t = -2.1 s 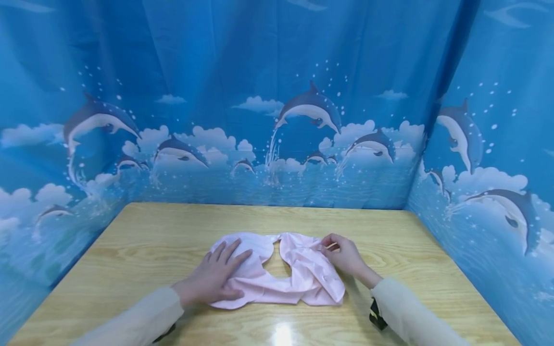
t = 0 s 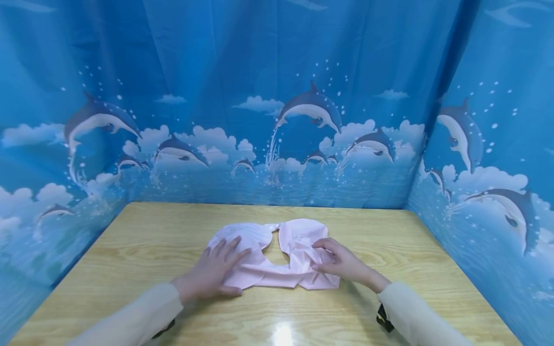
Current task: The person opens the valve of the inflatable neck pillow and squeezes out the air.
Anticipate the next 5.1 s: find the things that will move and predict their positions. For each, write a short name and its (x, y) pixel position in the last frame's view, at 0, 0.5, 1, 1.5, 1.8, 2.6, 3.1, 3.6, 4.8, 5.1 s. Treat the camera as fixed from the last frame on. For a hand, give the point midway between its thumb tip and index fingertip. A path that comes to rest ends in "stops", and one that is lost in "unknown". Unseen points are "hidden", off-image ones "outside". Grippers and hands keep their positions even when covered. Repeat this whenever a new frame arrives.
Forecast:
left hand: (246, 271) (239, 279) (229, 286) (226, 296) (239, 285) (248, 261) unknown
right hand: (313, 257) (321, 262) (326, 260) (331, 262) (333, 264) (335, 276) (338, 275) (338, 274) (356, 275) (342, 261)

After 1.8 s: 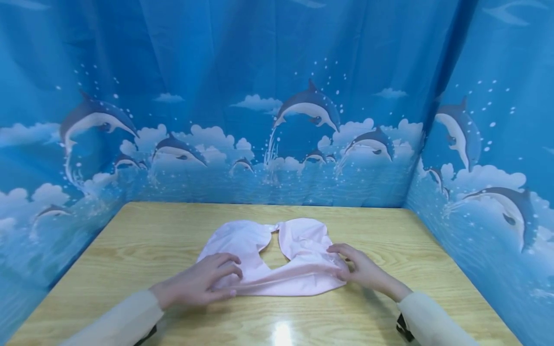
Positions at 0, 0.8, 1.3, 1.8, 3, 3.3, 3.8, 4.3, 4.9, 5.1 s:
left hand: (238, 285) (247, 261) unknown
right hand: (332, 263) (334, 276) (337, 274) (337, 273) (355, 274) (341, 260) (323, 267) (326, 269) (318, 260) unknown

